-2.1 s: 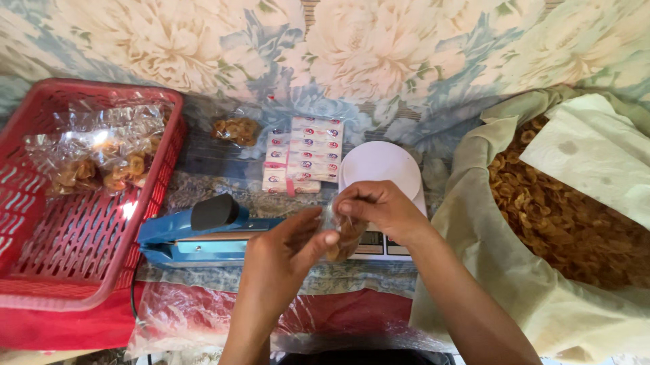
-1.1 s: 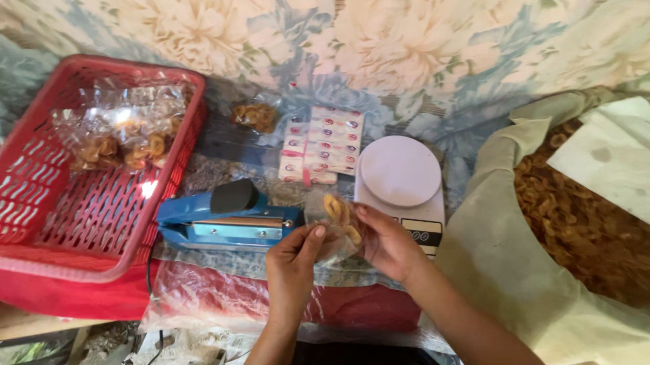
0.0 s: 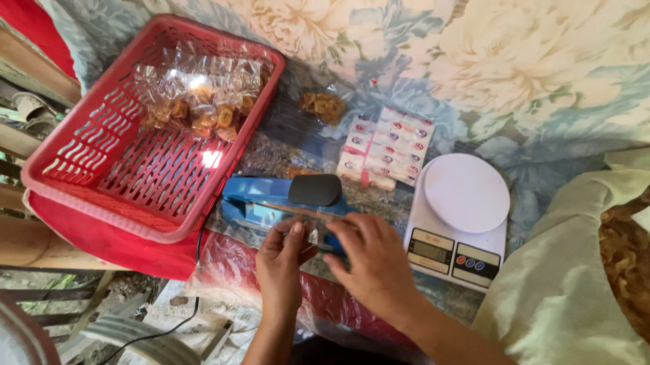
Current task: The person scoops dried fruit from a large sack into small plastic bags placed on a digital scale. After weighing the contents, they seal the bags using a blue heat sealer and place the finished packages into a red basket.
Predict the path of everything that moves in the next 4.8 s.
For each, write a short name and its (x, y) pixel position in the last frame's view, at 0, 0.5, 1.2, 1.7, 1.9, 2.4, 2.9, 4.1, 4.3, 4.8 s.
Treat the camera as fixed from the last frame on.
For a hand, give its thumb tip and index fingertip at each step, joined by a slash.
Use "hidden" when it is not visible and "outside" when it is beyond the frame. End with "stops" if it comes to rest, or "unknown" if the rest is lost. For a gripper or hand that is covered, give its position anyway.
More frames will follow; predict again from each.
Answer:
small clear bag of dried fruit: (303, 174) (298, 174) (290, 174) (300, 174) (302, 174) (302, 175) (299, 174) (290, 182) stops
left hand: (296, 227)/(304, 223) (284, 225)/(293, 222) (258, 222)/(269, 226) (255, 224)/(273, 225) (280, 223)/(289, 225) (288, 229)/(297, 228) stops
right hand: (331, 251)/(335, 223) (315, 243)/(303, 224) (323, 240)/(317, 231) (322, 245)/(315, 236) (325, 246)/(315, 237) (331, 250)/(325, 233) (377, 215)/(370, 198) (311, 189)/(283, 172) (313, 191)/(285, 174) (314, 195)/(289, 179)

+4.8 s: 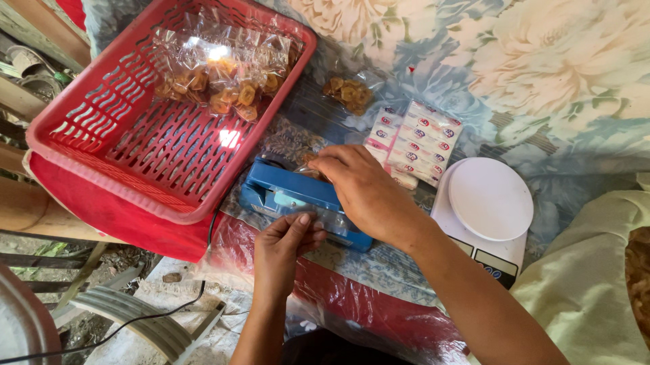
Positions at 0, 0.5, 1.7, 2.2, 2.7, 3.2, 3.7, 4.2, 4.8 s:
small clear bag of dried fruit: (309, 170) (311, 172) (311, 173) (311, 175) (310, 175) (309, 173) (310, 167) (322, 161) (317, 158)
right hand: (339, 185)/(315, 165) (333, 180)/(314, 158) (335, 182)/(314, 154) (334, 182)/(314, 156) (334, 183)/(313, 157) (331, 179)/(317, 158) (310, 144)/(304, 124) (352, 152)/(344, 151) (329, 167)/(323, 140)

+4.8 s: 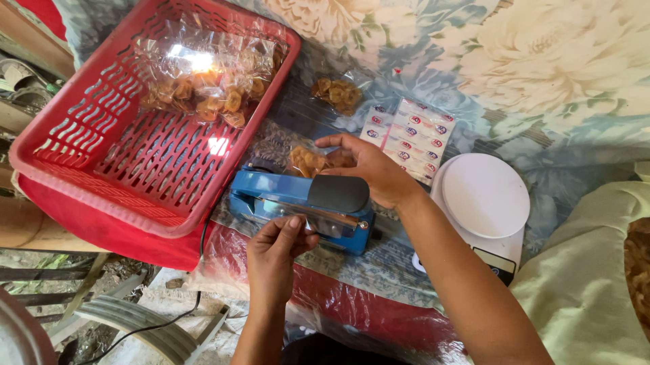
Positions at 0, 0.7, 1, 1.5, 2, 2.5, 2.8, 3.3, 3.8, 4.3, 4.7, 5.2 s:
small clear bag of dried fruit: (313, 165) (314, 166) (310, 171) (315, 172) (318, 173) (318, 171) (317, 188) (314, 217) (309, 183) (304, 183) stops
left hand: (292, 220)/(302, 221) (296, 219)/(305, 218) (295, 218)/(305, 218) (298, 218)/(306, 218) (301, 218)/(306, 225) (301, 218)/(307, 223) (305, 217)/(312, 222) (305, 218)/(312, 223) (305, 219)/(312, 222) stops
right hand: (325, 174)/(318, 146) (328, 168)/(320, 148) (327, 166)/(320, 157) (324, 244)/(323, 222) (332, 232)/(329, 223) (386, 216)/(384, 199) (273, 175)/(260, 146) (314, 181)/(295, 160) (336, 189)/(302, 164) (335, 193)/(301, 162) stops

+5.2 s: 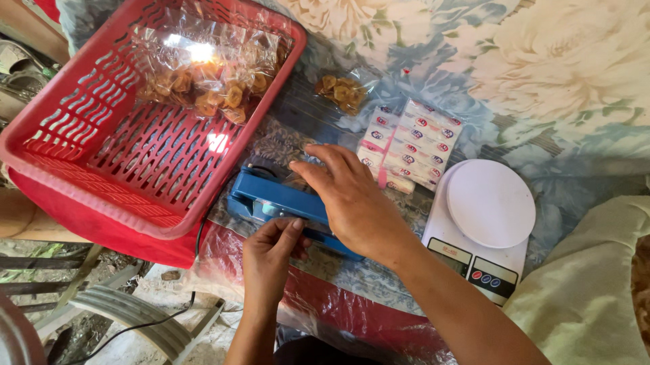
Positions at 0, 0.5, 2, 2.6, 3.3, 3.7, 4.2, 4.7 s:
small clear bag of dried fruit: (299, 182) (298, 183) (318, 173) (323, 225) (426, 127) (383, 74) (204, 83) (200, 120)
left hand: (297, 222)/(304, 226) (296, 222)/(304, 226) (298, 216)/(305, 224) (299, 216)/(311, 222) (335, 145)/(331, 70) (379, 107)/(377, 81) (185, 89)/(190, 80) (187, 107)/(154, 92)
right hand: (333, 199)/(299, 164) (331, 197)/(298, 163) (326, 249)/(336, 208) (336, 224)/(334, 213) (500, 91)/(488, 91) (472, 57)/(462, 33) (481, 136)/(471, 127) (436, 169)/(434, 160)

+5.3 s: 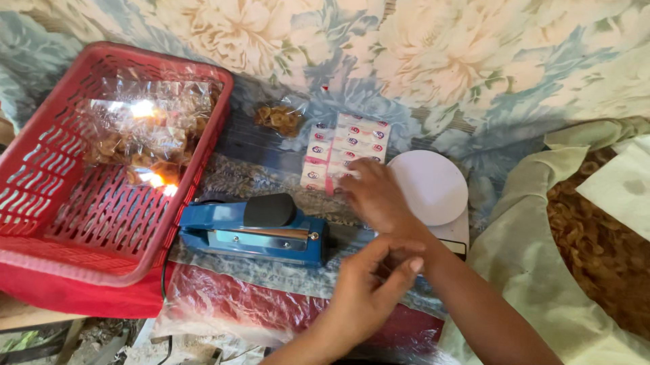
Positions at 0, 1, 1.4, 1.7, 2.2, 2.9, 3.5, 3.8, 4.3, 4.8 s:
small clear plastic bag: hidden (455, 183) (483, 181) (473, 200) (462, 210) (469, 186) (468, 199) (476, 193) (490, 185) (508, 192)
left hand: (424, 266)/(426, 251) (430, 171)/(438, 166) (467, 180)/(459, 190) (464, 182)/(458, 191) (465, 186)/(454, 203) (458, 183)/(451, 172) (454, 180)/(451, 191) (477, 194)/(468, 174) (474, 187)/(471, 178) (487, 202)/(515, 168)
right hand: (350, 199)/(343, 186) (499, 213)/(485, 187) (485, 193)/(476, 189) (484, 194)/(476, 192) (477, 198)/(474, 201) (475, 195)/(479, 181) (485, 198)/(486, 194) (496, 196)/(489, 189) (506, 198)/(505, 184) (521, 196)/(521, 181)

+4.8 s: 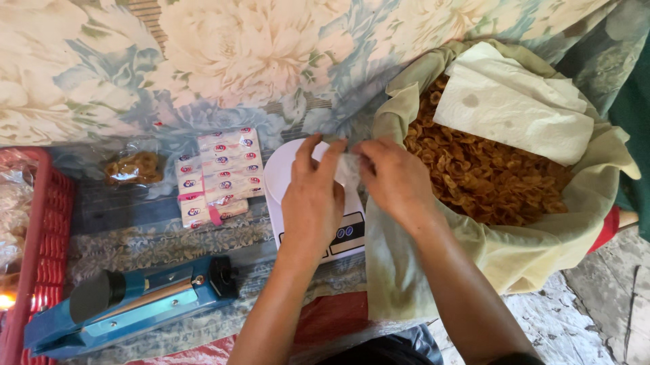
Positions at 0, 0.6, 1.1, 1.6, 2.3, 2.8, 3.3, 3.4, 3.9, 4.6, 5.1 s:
small clear plastic bag: (347, 166) (343, 179) (348, 178) (352, 179) (356, 183) (340, 169) (336, 164) (334, 161) (326, 166) (330, 162) (334, 160)
pinch of dried fruit slices: hidden hidden hidden (475, 141) (357, 153) (369, 136) (344, 146) (340, 149) hidden hidden hidden
left hand: (333, 184)/(336, 146) (327, 166)/(320, 166) (336, 166)/(330, 166) (337, 167)/(331, 165) (344, 168)/(338, 160) (326, 149)/(321, 151) (321, 146)/(328, 146) (319, 146)/(326, 141) (314, 152)/(319, 151) (321, 148)/(315, 151) (310, 150)/(306, 148)
right hand: (363, 164)/(357, 150) (457, 140)/(460, 132) (485, 153)/(488, 143) (482, 133)/(476, 132) (368, 159)/(363, 146) (372, 145)/(374, 128) (351, 153)/(350, 139) (343, 158)/(343, 142) (342, 172)/(325, 158) (349, 169)/(343, 156) (358, 169)/(358, 155)

